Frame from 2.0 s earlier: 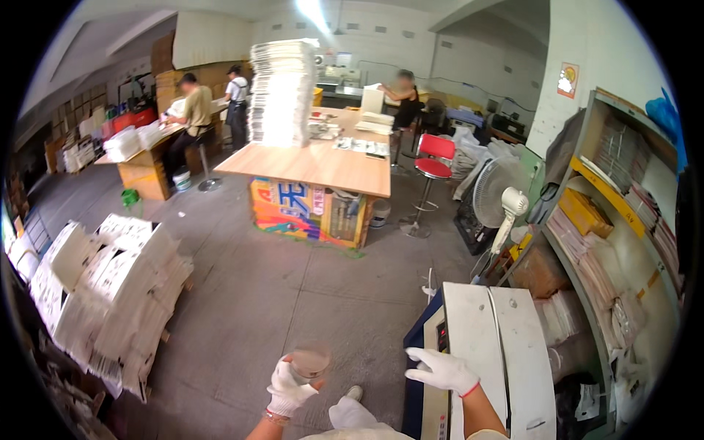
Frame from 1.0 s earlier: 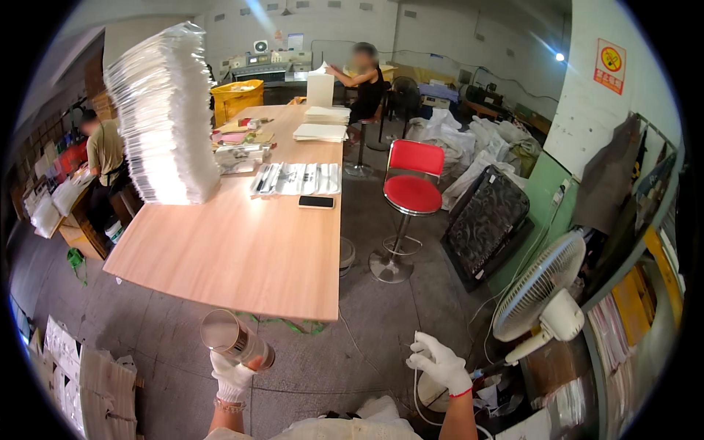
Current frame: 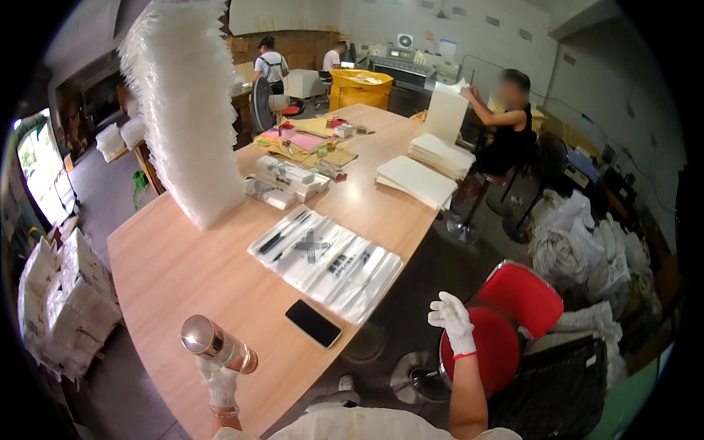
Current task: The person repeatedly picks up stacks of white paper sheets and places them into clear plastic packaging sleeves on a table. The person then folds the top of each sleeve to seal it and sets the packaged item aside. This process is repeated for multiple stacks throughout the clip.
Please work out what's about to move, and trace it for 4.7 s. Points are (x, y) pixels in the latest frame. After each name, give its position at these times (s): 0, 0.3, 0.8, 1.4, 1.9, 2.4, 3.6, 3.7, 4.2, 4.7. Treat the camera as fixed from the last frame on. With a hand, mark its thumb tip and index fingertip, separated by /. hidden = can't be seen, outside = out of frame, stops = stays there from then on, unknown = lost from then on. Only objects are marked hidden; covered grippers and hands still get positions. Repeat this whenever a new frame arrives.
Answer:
clear bottle with metal lid: (220, 345) (252, 285) (300, 168) (275, 168) (289, 159) (303, 149) stops
red stool with backrest: (489, 341) (489, 341) hidden hidden hidden hidden hidden (503, 281) (508, 299) hidden
left hand: (242, 357)/(209, 337) (276, 298)/(243, 283) (311, 178)/(292, 169) (278, 178)/(281, 175) (297, 170)/(289, 168) (315, 213)/(301, 217) (281, 374)/(290, 379) (278, 379)/(289, 385) (343, 432)/(347, 435) (409, 423)/(415, 424)
right hand: (444, 306)/(442, 295) (415, 259)/(413, 255) (391, 227)/(390, 226) (396, 227)/(394, 223) (395, 230)/(394, 226) (423, 167)/(429, 163) (460, 267)/(457, 263) (485, 288)/(479, 280) (514, 295)/(518, 286) (497, 271)/(499, 264)

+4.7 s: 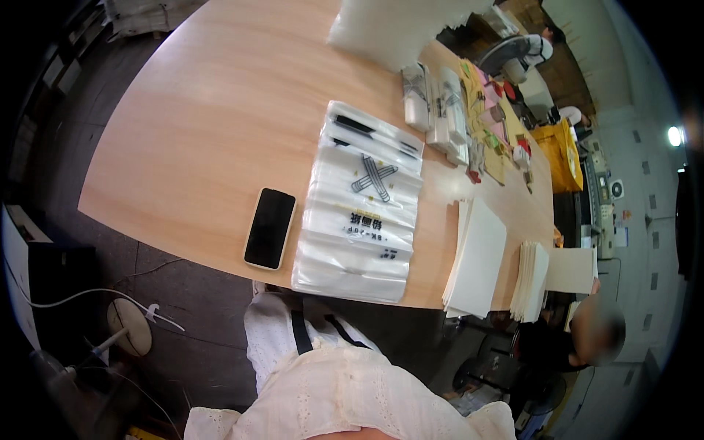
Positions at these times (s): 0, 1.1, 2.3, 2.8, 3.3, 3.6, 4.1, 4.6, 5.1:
left hand: (226, 362)/(227, 366) (245, 407)/(243, 410) (284, 353)/(275, 349) (314, 345)/(308, 342) outside outside (300, 367)/(293, 367) (327, 395)/(323, 390) (324, 385)/(321, 381)
right hand: (421, 398)/(429, 395) (403, 432)/(407, 430) (376, 352)/(373, 348) (373, 343)/(370, 342) (498, 404)/(490, 400) (528, 410)/(519, 417) (389, 343)/(387, 341) (400, 371)/(390, 359) (392, 356)/(388, 350)

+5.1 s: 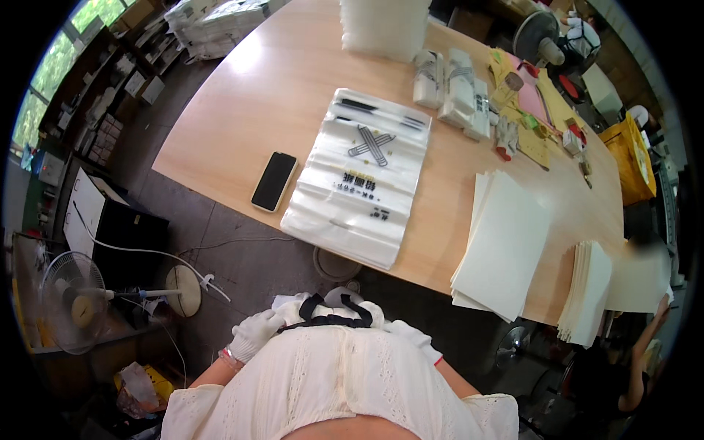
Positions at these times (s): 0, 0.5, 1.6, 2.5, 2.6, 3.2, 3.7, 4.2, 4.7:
clear printed plastic sleeve: (361, 174) (361, 174) (365, 178) (358, 176) (363, 178) (366, 178) (366, 178) (360, 167) (386, 176)
stack of white paper sheets: (506, 244) (506, 244) (506, 244) (506, 244) (506, 244) (500, 260) (434, 269) (387, 248) (380, 225)
left hand: (282, 327)/(282, 321) (284, 296)/(283, 294) (347, 228)/(347, 226) (368, 160)/(376, 139) (359, 162)/(366, 137) (424, 275)/(431, 280) (372, 311)/(394, 287) (397, 194)/(406, 186) (346, 208)/(350, 197)
right hand: (379, 336)/(378, 330) (400, 290)/(394, 289) (380, 269)/(382, 261) (361, 223)/(362, 210) (401, 255)/(408, 241) (453, 291)/(457, 290) (410, 292)/(411, 280) (385, 299)/(397, 285) (424, 229)/(434, 225)

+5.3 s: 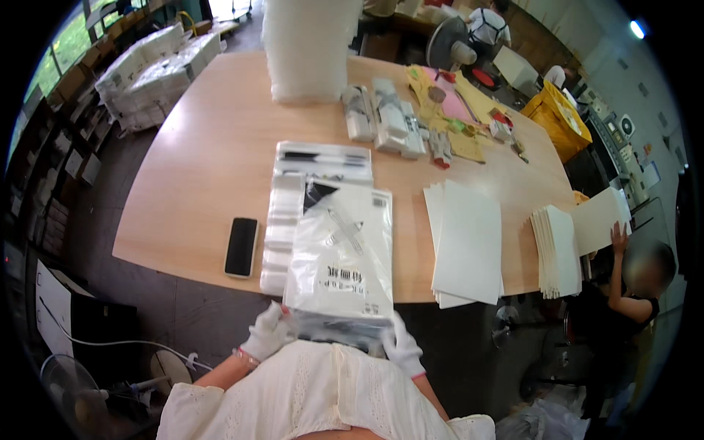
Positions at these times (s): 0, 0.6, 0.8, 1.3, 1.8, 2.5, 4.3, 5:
clear printed plastic sleeve: (343, 253) (206, 196) (198, 222) (208, 223) stops
stack of white paper sheets: (343, 253) (203, 194) (196, 219) (206, 217) stops
clear printed plastic sleeve: (303, 176) (303, 176) (303, 176) (303, 176) (303, 176) (303, 176) (325, 227) (333, 220)
stack of white paper sheets: (466, 242) (466, 242) (466, 242) (466, 242) (466, 242) (466, 242) (466, 242) (431, 281)
left hand: (291, 328)/(294, 322) (149, 267)/(153, 263) (154, 268)/(156, 266) (157, 292)/(151, 287) (247, 225)/(248, 219) (263, 223)/(259, 211) (331, 210)/(335, 192) (394, 299)/(396, 297)
right hand: (383, 338)/(394, 317) (252, 277)/(245, 269) (225, 290)/(222, 290) (235, 296)/(234, 300) (243, 279)/(239, 281) (299, 291)/(293, 288) (363, 275)/(367, 260) (439, 319)/(434, 313)

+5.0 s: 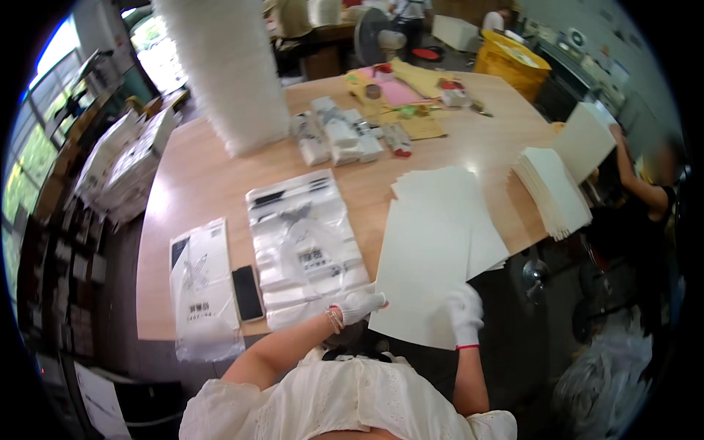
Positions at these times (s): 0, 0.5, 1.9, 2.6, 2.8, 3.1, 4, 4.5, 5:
clear printed plastic sleeve: (307, 249) (307, 249) (328, 277) (195, 293) (204, 287) stops
stack of white paper sheets: (424, 269) (410, 271) (329, 273) (194, 288) (203, 281) stops
clear printed plastic sleeve: hidden hidden (272, 254) (272, 254) (272, 254) (289, 250) (308, 240) (313, 248) (313, 248)
stack of white paper sheets: hidden (447, 221) (447, 221) (447, 221) (447, 221) (447, 221) (447, 221) (452, 222) (420, 287)
left hand: (390, 300)/(394, 297) (324, 268)/(307, 237) (299, 356)/(295, 352) (182, 343)/(179, 338) (190, 357)/(182, 354) (310, 302)/(309, 297) (303, 236)/(306, 224) (314, 273)/(315, 259) (388, 306)/(391, 304)
right hand: (443, 303)/(438, 298) (398, 319)/(404, 304) (398, 337)/(397, 318) (244, 333)/(241, 333) (262, 345)/(264, 347) (345, 330)/(345, 327) (303, 271)/(307, 262) (446, 294)/(454, 264) (439, 311)/(432, 310)

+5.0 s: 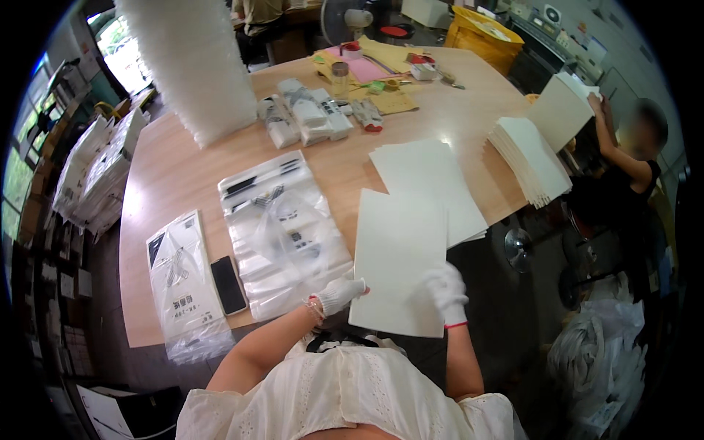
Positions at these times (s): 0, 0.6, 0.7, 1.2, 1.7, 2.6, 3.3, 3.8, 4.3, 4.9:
clear printed plastic sleeve: (286, 234) (273, 234) (272, 233) (291, 221) (309, 268) (178, 291) (183, 282) stops
stack of white paper sheets: (400, 262) (341, 267) (339, 283) (317, 262) (304, 264) (174, 286) (182, 276) stops
clear printed plastic sleeve: hidden hidden hidden hidden (252, 202) (252, 202) (277, 234) (281, 232) (283, 231) (289, 234)
left hand: (370, 285)/(373, 282) (299, 216)/(289, 193) (306, 224)/(299, 204) (277, 259)/(266, 243) (285, 339)/(288, 328) (171, 349)/(170, 346) (299, 284)/(296, 279) (257, 239)/(262, 247) (273, 222)/(272, 205) (380, 273)/(384, 272)
right hand: (422, 286)/(416, 285) (366, 298)/(370, 285) (359, 297)/(362, 286) (360, 236)/(359, 217) (379, 317)/(378, 293) (224, 330)/(227, 331) (347, 309)/(346, 307) (300, 261)/(302, 257) (291, 271)/(291, 262) (432, 238)/(431, 232)

